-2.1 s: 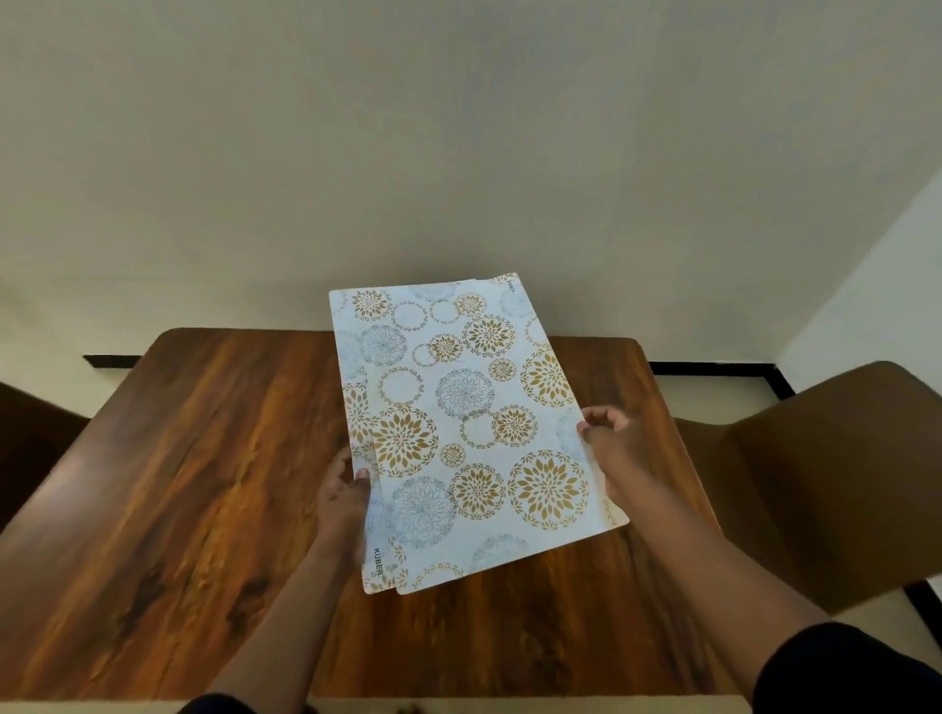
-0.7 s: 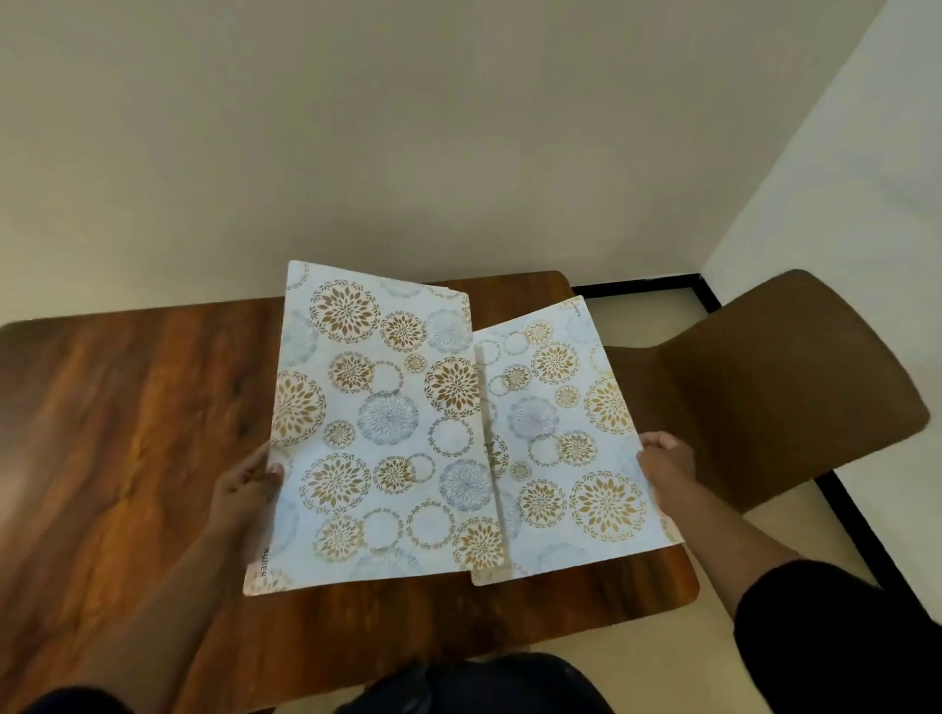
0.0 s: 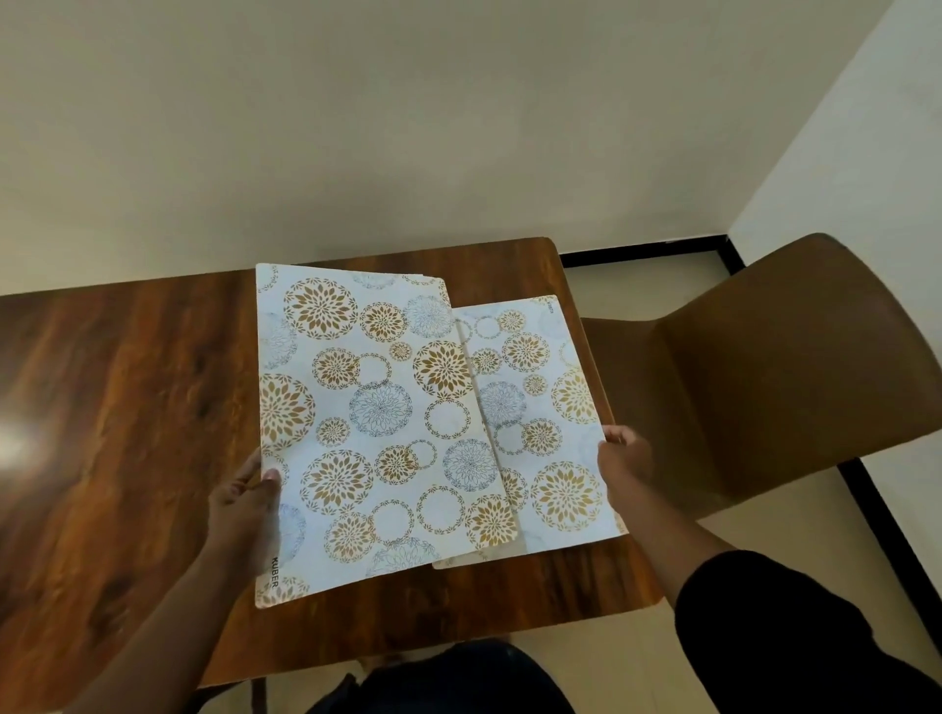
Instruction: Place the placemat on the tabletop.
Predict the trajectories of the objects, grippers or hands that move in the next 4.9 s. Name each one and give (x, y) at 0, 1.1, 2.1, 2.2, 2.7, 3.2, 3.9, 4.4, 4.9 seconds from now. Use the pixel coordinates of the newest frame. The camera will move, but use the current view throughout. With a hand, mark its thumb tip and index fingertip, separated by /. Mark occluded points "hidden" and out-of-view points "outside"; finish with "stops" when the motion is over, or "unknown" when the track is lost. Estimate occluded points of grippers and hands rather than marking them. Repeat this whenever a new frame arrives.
left hand: (274, 479)/(280, 450) (292, 484)/(294, 452) (294, 484)/(295, 455) (292, 488)/(295, 458) (293, 488)/(295, 459) (297, 486)/(304, 455) (302, 484)/(314, 452) (296, 488)/(304, 457) (295, 489)/(298, 458)

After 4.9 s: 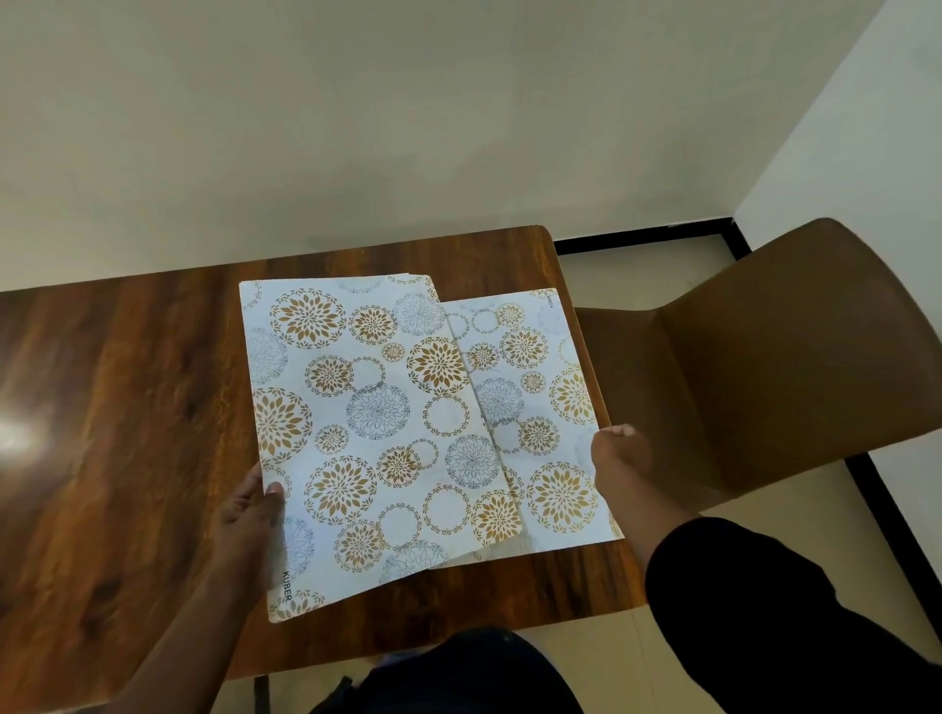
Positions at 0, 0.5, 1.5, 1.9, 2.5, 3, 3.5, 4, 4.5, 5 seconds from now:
white placemat with gold and grey floral circles: (378, 415) (377, 416) (376, 418) (375, 419) (381, 422) (334, 433) (225, 431) (121, 423) outside outside
left hand: (277, 493)/(281, 461) (278, 495)/(283, 464) (274, 500)/(277, 469) (274, 502)/(281, 473) (279, 502)/(281, 472) (233, 514)/(238, 485) (111, 535)/(79, 510) (27, 588)/(54, 578) outside outside
right hand: (605, 441)/(600, 433) (600, 438)/(601, 437) (602, 433)/(607, 440) (599, 434)/(603, 445) (520, 399)/(520, 420) (439, 437)/(428, 428) (334, 453)/(324, 432) (205, 458)/(208, 435) (80, 474)/(103, 451) (17, 452)/(26, 444)

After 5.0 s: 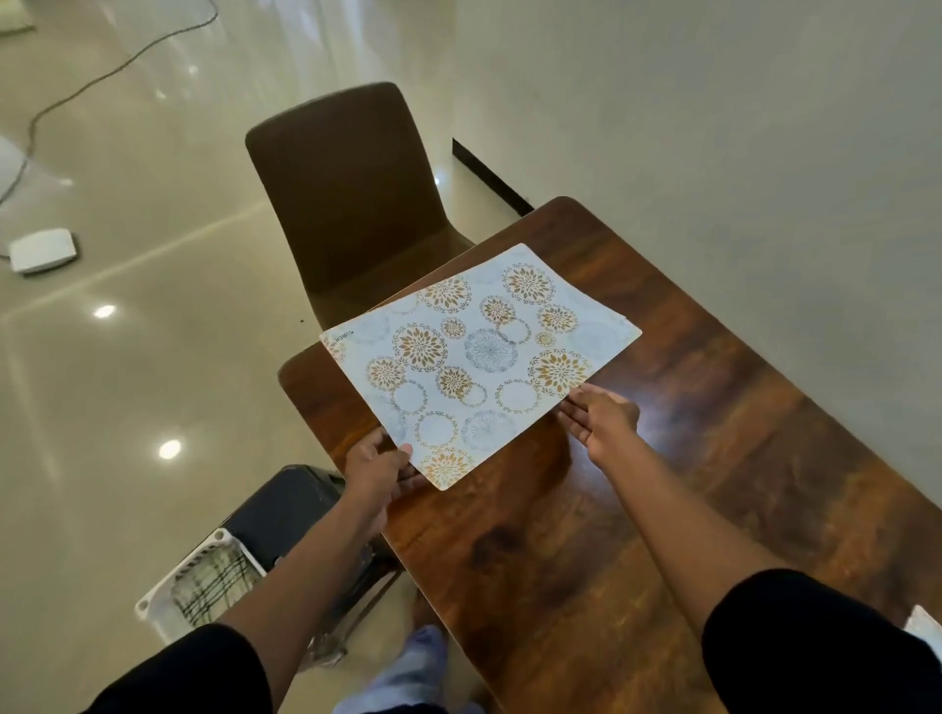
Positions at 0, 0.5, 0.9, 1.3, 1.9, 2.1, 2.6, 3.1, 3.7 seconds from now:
white placemat with gold and grey floral circles: (489, 352) (485, 332) stops
left hand: (408, 452)/(397, 430) (412, 417)/(410, 417) (459, 450)/(406, 391) (457, 464)/(400, 398) stops
right hand: (571, 397)/(575, 392) (562, 378)/(566, 375) (558, 377)/(563, 375) (559, 386)/(569, 384) (576, 371)/(589, 332) stops

